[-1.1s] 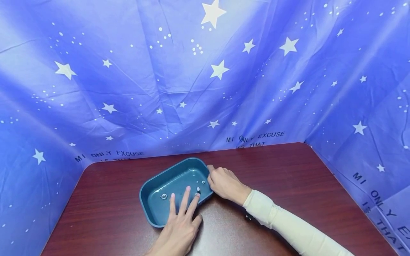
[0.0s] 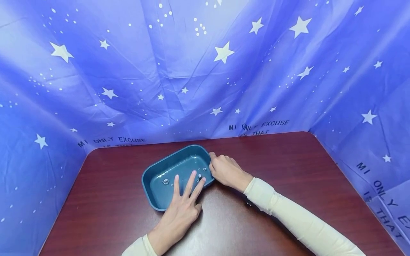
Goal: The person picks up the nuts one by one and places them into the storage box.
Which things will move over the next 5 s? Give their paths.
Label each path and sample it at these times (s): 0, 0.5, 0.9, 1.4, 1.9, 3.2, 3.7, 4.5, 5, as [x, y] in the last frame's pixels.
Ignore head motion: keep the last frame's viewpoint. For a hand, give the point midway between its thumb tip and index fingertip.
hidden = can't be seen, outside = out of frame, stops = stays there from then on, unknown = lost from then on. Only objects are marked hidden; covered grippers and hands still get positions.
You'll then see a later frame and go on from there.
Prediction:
left hand: [200, 206] [201, 207] [201, 208] [200, 211] [201, 211] [190, 200] [185, 195] [178, 189] [176, 187]

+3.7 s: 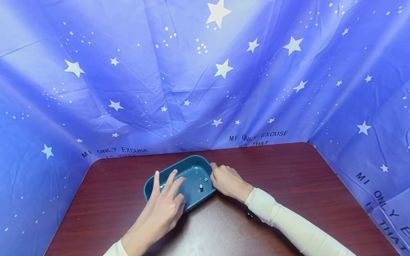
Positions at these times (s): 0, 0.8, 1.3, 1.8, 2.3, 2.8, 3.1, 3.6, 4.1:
left hand: [186, 203] [180, 198] [178, 195] [176, 194] [173, 193] [172, 192] [172, 191] [173, 189] [167, 182]

